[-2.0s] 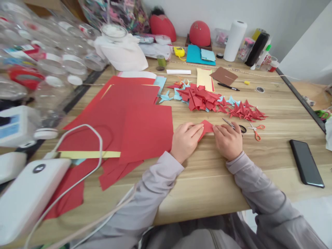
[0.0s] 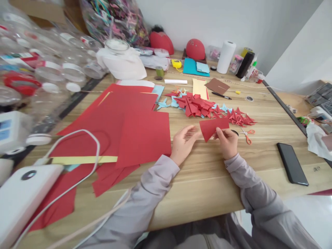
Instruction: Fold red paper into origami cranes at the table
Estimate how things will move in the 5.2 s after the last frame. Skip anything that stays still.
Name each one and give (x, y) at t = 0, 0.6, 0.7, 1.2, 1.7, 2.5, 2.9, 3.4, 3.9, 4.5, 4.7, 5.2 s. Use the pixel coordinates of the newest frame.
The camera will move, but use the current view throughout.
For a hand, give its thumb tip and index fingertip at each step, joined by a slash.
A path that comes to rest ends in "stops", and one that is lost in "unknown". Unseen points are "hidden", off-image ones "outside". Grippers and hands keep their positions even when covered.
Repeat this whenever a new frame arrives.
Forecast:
small folded red paper: (213, 127) (206, 129) (203, 131) (197, 127) (195, 127) (190, 124) (192, 125) (191, 125) (185, 127) stops
orange-handled scissors: (247, 135) (247, 135) (247, 135) (247, 135) (249, 139) (210, 133) (206, 143) (210, 141) (206, 142) (207, 144) (207, 142) (208, 142)
left hand: (199, 133)/(196, 127) (206, 136)/(205, 134) (204, 134)/(204, 136) (199, 130)/(199, 130) (197, 130)/(197, 130) (196, 131)/(190, 133) (197, 132)/(191, 135) (198, 133)/(188, 139) (198, 131)/(197, 132) (202, 135)/(201, 138) (201, 134)/(201, 138) (200, 134)/(199, 135)
right hand: (217, 128)/(215, 133) (210, 135)/(210, 134) (207, 139)/(206, 138) (250, 138)/(250, 132) (253, 143)/(250, 138) (208, 138)/(206, 134) (211, 146)/(200, 146) (212, 143)/(203, 143) (209, 146)/(200, 135) (210, 150)/(201, 146) (211, 145)/(202, 146) (215, 141)/(205, 146)

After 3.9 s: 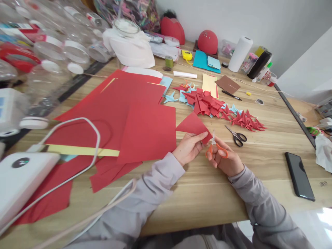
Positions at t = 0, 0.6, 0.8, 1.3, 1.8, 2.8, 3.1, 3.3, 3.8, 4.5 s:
left hand: (208, 133)/(207, 134) (212, 138)/(210, 140) (211, 136)/(211, 140) (210, 136)/(208, 136) (210, 137)/(214, 139) (212, 137)/(214, 140) (213, 137)/(212, 140) (213, 138)/(211, 138) (213, 138)/(210, 139) (214, 141)/(217, 141)
right hand: (219, 151)/(209, 137) (220, 155)/(209, 148) (222, 149)/(211, 149) (226, 146)/(214, 149) (227, 146)/(212, 150) (226, 146)/(211, 149) (227, 146)/(212, 149) (228, 146)/(212, 150) (229, 146)/(212, 150) (229, 147)/(220, 152)

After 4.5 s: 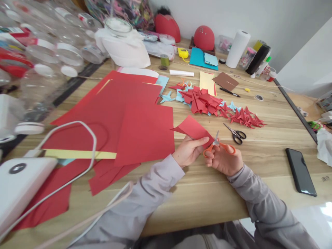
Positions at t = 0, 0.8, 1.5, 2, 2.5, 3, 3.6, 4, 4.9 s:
small folded red paper: (193, 128) (194, 125) (193, 125) (196, 129) (196, 130) (197, 129) (198, 131) stops
left hand: (211, 139)/(215, 140) (210, 137)/(212, 134) (202, 129)/(202, 129) (209, 136)/(209, 135) (208, 135)/(208, 135) (209, 135)/(210, 133) (208, 134)/(205, 134) (207, 133)/(209, 135) (206, 134)/(211, 136)
right hand: (227, 145)/(218, 151) (224, 146)/(208, 142) (222, 146)/(210, 148) (225, 145)/(214, 152) (227, 144)/(219, 151) (226, 145)/(213, 148) (224, 145)/(212, 152) (225, 143)/(218, 149) (227, 147)/(217, 150)

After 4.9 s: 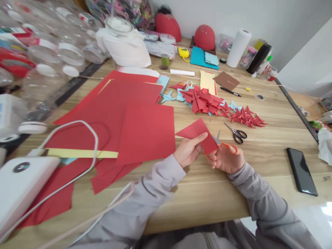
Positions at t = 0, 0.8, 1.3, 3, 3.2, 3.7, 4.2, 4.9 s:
left hand: (207, 133)/(212, 135) (209, 135)/(207, 136) (210, 134)/(208, 135) (211, 135)/(212, 134) (211, 135)/(209, 132) (207, 132)/(204, 132) (208, 133)/(209, 134) (207, 133)/(208, 135)
right hand: (228, 147)/(218, 150) (226, 144)/(214, 149) (227, 143)/(225, 155) (225, 143)/(215, 145) (224, 143)/(213, 142) (223, 145)/(214, 147) (227, 143)/(225, 153) (229, 147)/(228, 155)

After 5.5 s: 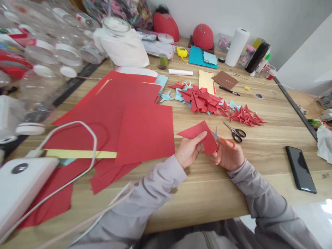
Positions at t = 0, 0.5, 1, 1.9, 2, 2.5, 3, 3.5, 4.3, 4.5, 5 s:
small folded red paper: (202, 133) (209, 131) (208, 146) (208, 152) (209, 152) (208, 153) (207, 153) (206, 154) (209, 151) (209, 153) (207, 154)
orange-handled scissors: (219, 140) (229, 139) (225, 149) (224, 150) (224, 150) (222, 149) stops
left hand: (207, 132)/(207, 130) (192, 121)/(194, 116) (201, 146)/(204, 148) (210, 150)/(211, 152) (210, 148)/(211, 153) (211, 149)/(214, 154) (210, 148)/(213, 149) (208, 149)/(209, 152) (208, 143)/(210, 145) (209, 145)/(209, 148) (209, 146)/(210, 150)
right hand: (224, 141)/(213, 141) (232, 143)/(222, 142) (230, 156)/(214, 150) (228, 154)/(219, 154) (229, 152)/(219, 153) (227, 152)/(218, 153) (226, 149)/(225, 156) (227, 151)/(228, 157) (227, 148)/(230, 156) (226, 147)/(230, 157) (226, 150)/(214, 150)

